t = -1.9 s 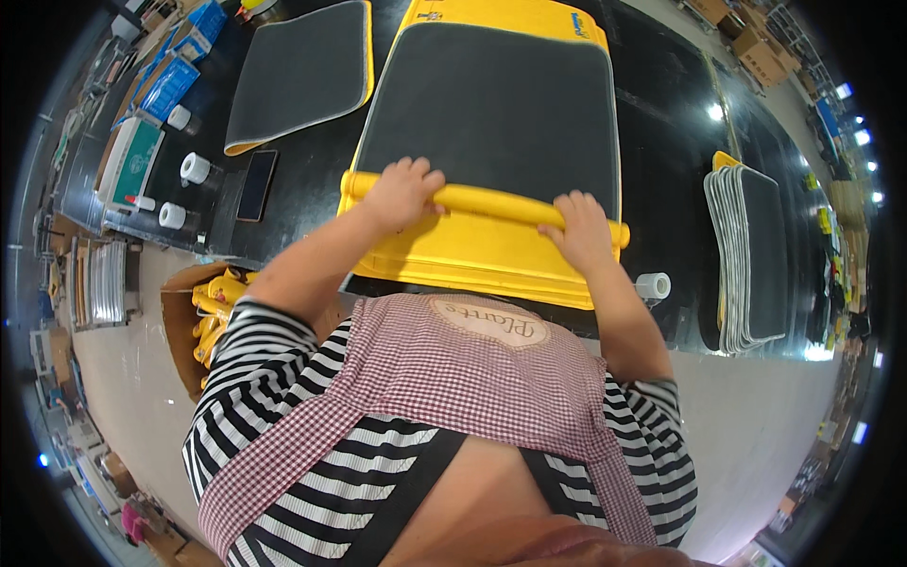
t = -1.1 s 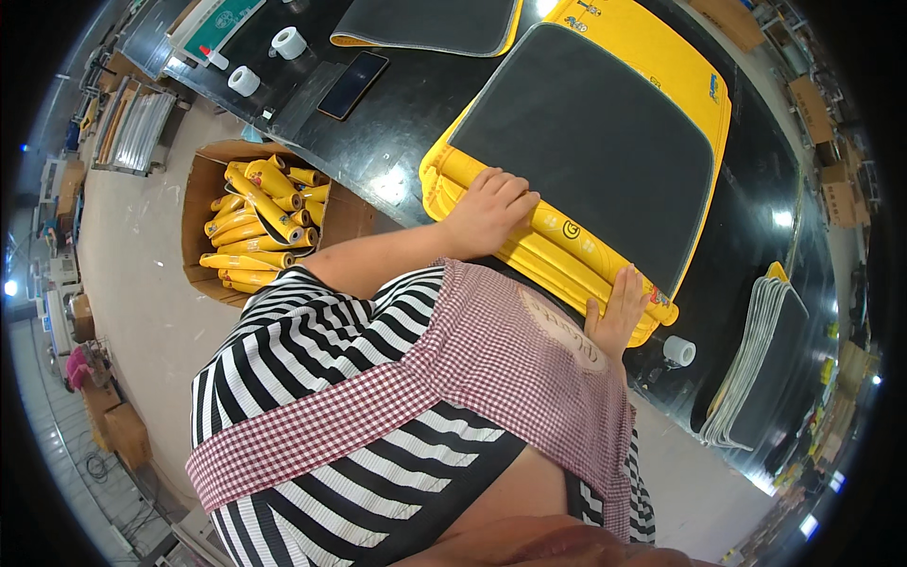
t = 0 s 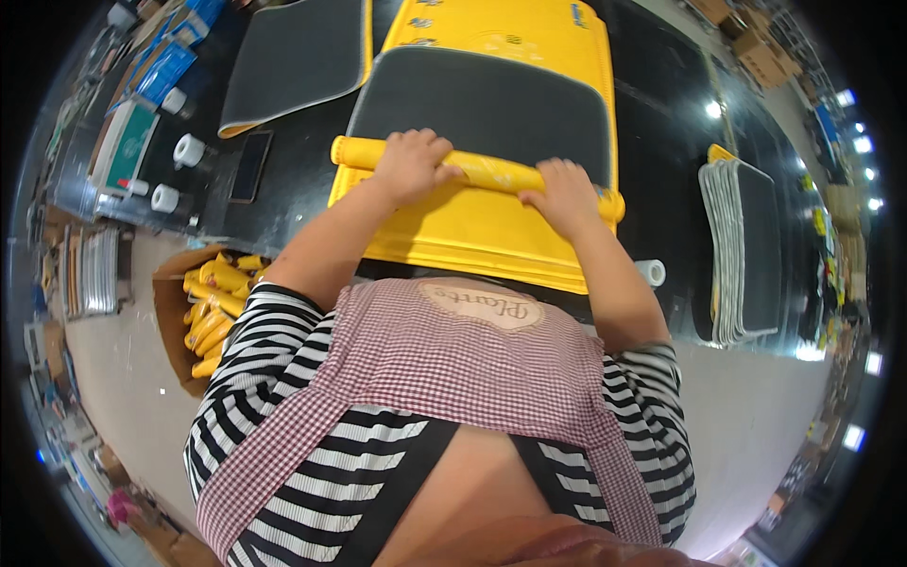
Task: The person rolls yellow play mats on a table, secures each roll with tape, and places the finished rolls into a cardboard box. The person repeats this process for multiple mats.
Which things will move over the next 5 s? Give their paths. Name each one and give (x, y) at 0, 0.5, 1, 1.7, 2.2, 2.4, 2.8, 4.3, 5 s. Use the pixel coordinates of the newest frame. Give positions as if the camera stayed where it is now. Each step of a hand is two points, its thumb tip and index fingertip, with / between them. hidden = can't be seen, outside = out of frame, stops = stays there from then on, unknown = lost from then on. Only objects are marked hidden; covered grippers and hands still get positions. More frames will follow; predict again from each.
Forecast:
yellow play mat with grey backing: (482, 162) (480, 213) (475, 215) (505, 134) (505, 133) (500, 215) (498, 208) (478, 219) (481, 209)
roll of clear wrapping tape: (651, 272) (651, 272) (651, 272) (651, 272) (651, 272) (651, 272) (651, 272) (499, 264) (482, 245)
left hand: (454, 170)/(445, 153) (349, 190)/(343, 179) (345, 210)/(341, 192) (506, 109)/(490, 92) (486, 155)/(483, 120) (480, 234)/(480, 196) (477, 233)/(475, 191) (501, 185)/(502, 180) (448, 226)/(465, 191)
right hand: (523, 197)/(539, 170) (600, 257)/(607, 238) (596, 256)/(604, 236) (545, 167)/(552, 136) (534, 163)/(545, 133) (533, 240)/(545, 204) (653, 238)/(658, 218) (489, 238)/(531, 172) (490, 226)/(501, 168)

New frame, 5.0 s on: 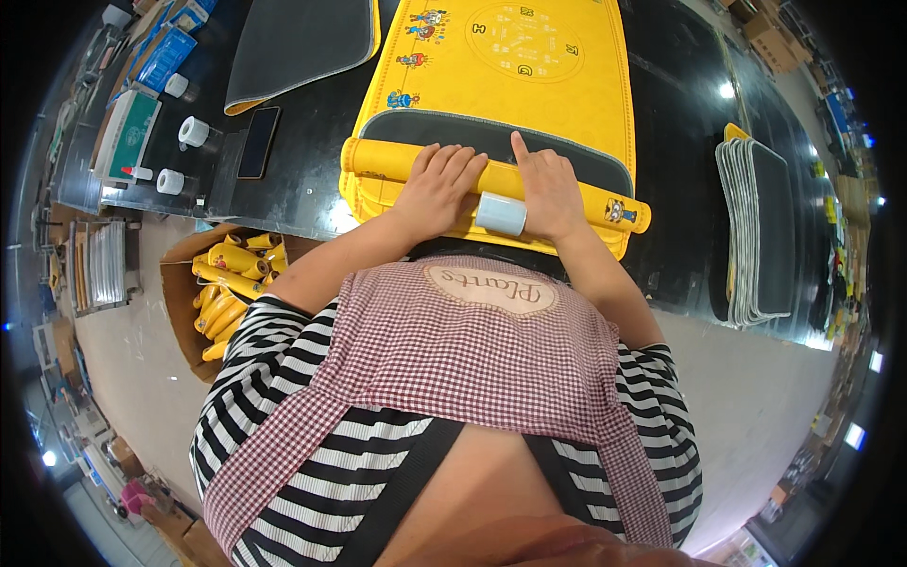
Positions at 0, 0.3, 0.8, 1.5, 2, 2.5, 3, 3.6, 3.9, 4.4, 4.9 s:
yellow play mat with grey backing: (499, 177) (499, 150) (508, 112) (495, 157) (499, 135) (492, 123) (494, 73) (395, 79) (224, 215) (231, 285) (231, 285)
roll of clear wrapping tape: (500, 214) (506, 211) (518, 69) (514, 182) (521, 159) (522, 104) (507, 77) (688, 243) (673, 231) (684, 226) (679, 234)
left hand: (465, 195)/(483, 159) (477, 168)/(487, 124) (485, 122)/(490, 88) (476, 166)/(487, 133) (483, 154)/(492, 121) (481, 115)/(485, 93) (490, 90)/(487, 60) (377, 117)/(358, 99) (238, 229)/(192, 225) (232, 238)/(218, 233) (388, 163)/(364, 150)
right hand: (508, 195)/(518, 136) (499, 196)/(512, 151) (516, 82)/(516, 74) (508, 178)/(506, 153) (516, 163)/(510, 136) (507, 121)/(508, 99) (497, 83)/(498, 59) (692, 237)/(688, 238) (691, 225)/(678, 235) (701, 229)/(689, 233) (604, 200)/(606, 188)

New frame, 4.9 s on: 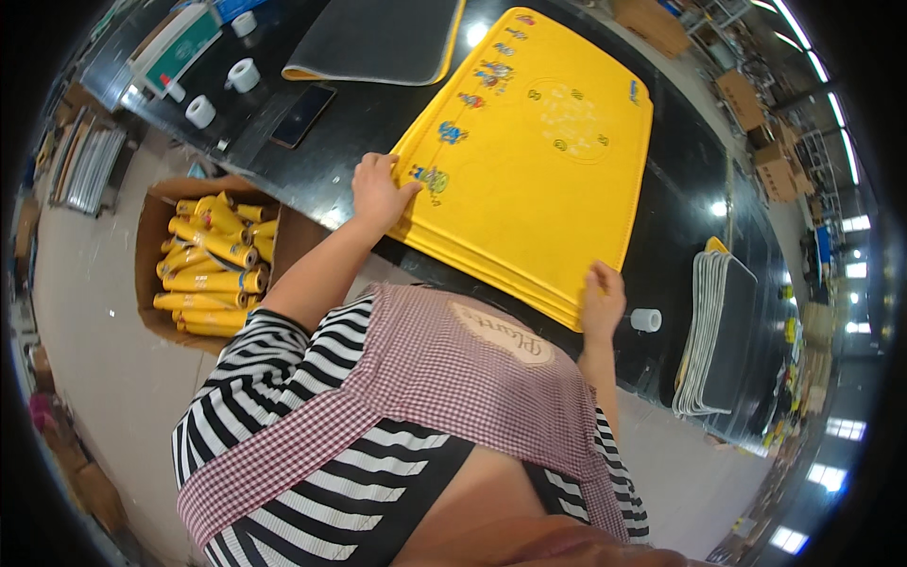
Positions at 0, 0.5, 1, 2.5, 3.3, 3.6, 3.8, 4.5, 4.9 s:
yellow play mat with grey backing: (561, 128) (562, 124) (557, 123) (539, 150) (540, 151) (525, 168) (523, 176) stops
left hand: (417, 183)/(400, 162) (471, 182)/(481, 167) (522, 241)/(518, 236) (418, 227)/(421, 223) (490, 199)/(504, 182) (469, 234)/(485, 218) (465, 239)/(481, 225) (479, 220)/(473, 214) (454, 223)/(468, 219)
right hand: (591, 275)/(596, 266) (488, 163)/(485, 167) (476, 81)/(473, 67) (600, 290)/(607, 273) (559, 238)/(562, 218) (544, 271)/(546, 249) (541, 278)/(541, 261) (546, 258)/(550, 259) (549, 271)/(551, 267)

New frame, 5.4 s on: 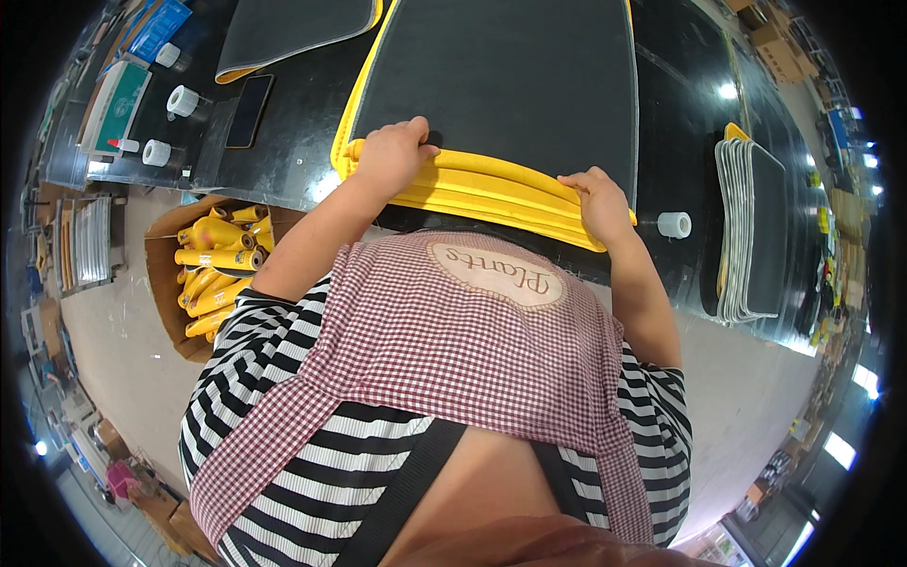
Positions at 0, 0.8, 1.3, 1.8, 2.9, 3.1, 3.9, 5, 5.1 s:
yellow play mat with grey backing: (503, 92) (500, 90) (504, 78) (504, 70) (521, 40) (491, 114) (485, 120) (490, 134) (491, 136)
left hand: (434, 147)/(416, 144) (420, 156)/(408, 148) (418, 129)/(414, 124) (473, 105)/(448, 58) (472, 75)/(469, 51) (441, 157)/(441, 131) (477, 122)/(470, 97) (458, 161)/(456, 128) (450, 161)/(448, 126)
right hand: (579, 191)/(567, 179) (586, 203)/(589, 191) (592, 175)/(588, 164) (572, 128)/(583, 96) (561, 92)/(567, 73) (546, 173)/(551, 143) (558, 150)/(567, 117) (568, 182)/(576, 154) (579, 188)/(587, 163)

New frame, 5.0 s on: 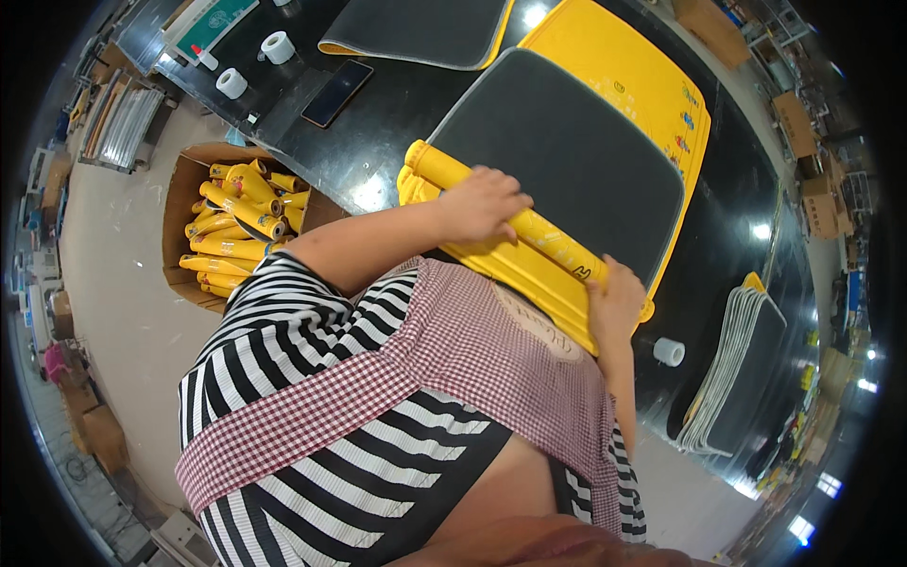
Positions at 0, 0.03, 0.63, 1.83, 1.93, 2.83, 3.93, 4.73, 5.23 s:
yellow play mat with grey backing: (546, 217) (546, 219) (540, 234) (595, 144) (597, 142) (542, 231) (564, 210) (552, 227) (565, 234)
left hand: (509, 230)/(520, 200) (502, 228)/(514, 196) (437, 173)/(433, 158) (567, 153)/(580, 126) (565, 147)/(576, 123) (434, 161)/(423, 137) (542, 224)/(553, 178) (521, 238)/(533, 198) (533, 236)/(565, 212)
right hand: (594, 285)/(610, 263) (601, 294)/(617, 274) (627, 320)/(629, 320) (607, 180)/(629, 158) (608, 180)/(629, 158) (648, 310)/(646, 301) (588, 225)/(605, 207) (560, 253)/(587, 227) (617, 251)/(644, 235)

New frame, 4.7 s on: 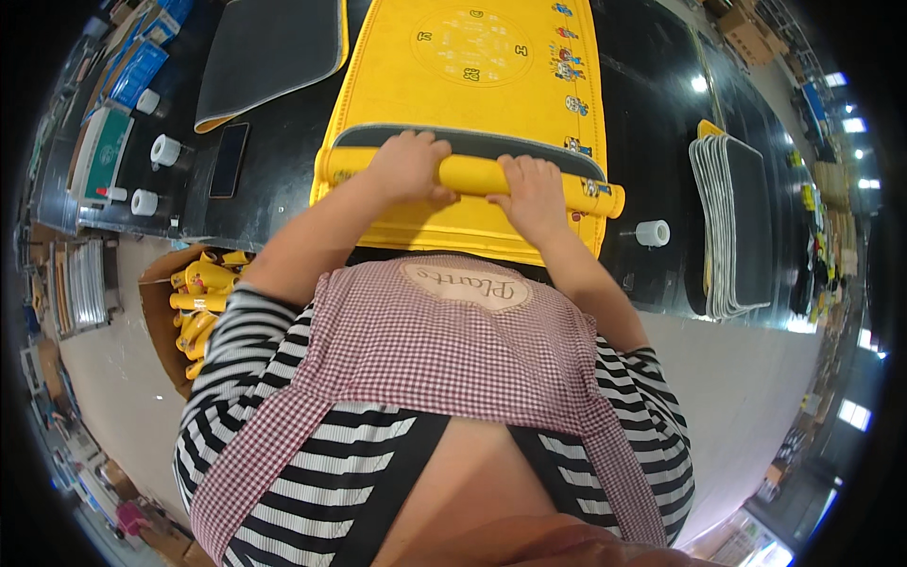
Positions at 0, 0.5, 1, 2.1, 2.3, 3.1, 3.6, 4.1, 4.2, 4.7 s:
yellow play mat with grey backing: (472, 173) (486, 173) (488, 170) (475, 170) (473, 183) (474, 179) (473, 150) (479, 114) (478, 107) (469, 166)
roll of clear wrapping tape: (652, 232) (652, 232) (645, 235) (506, 169) (491, 221) (477, 213) (485, 196) (490, 70) (492, 65) (487, 225)
left hand: (447, 198)/(441, 157) (457, 190)/(474, 153) (456, 190)/(475, 151) (505, 158)/(504, 152) (495, 146)/(495, 143) (453, 194)/(470, 163) (455, 170)/(464, 115) (461, 120)/(462, 88) (461, 122)/(462, 85) (453, 185)/(450, 150)
right hand: (493, 193)/(504, 155) (546, 162)/(565, 134) (657, 232)/(656, 227) (490, 161)/(492, 140) (479, 199)/(522, 129) (479, 198)/(498, 136) (476, 191)/(483, 142) (492, 76)/(487, 72) (487, 75)/(487, 65) (481, 210)/(473, 186)

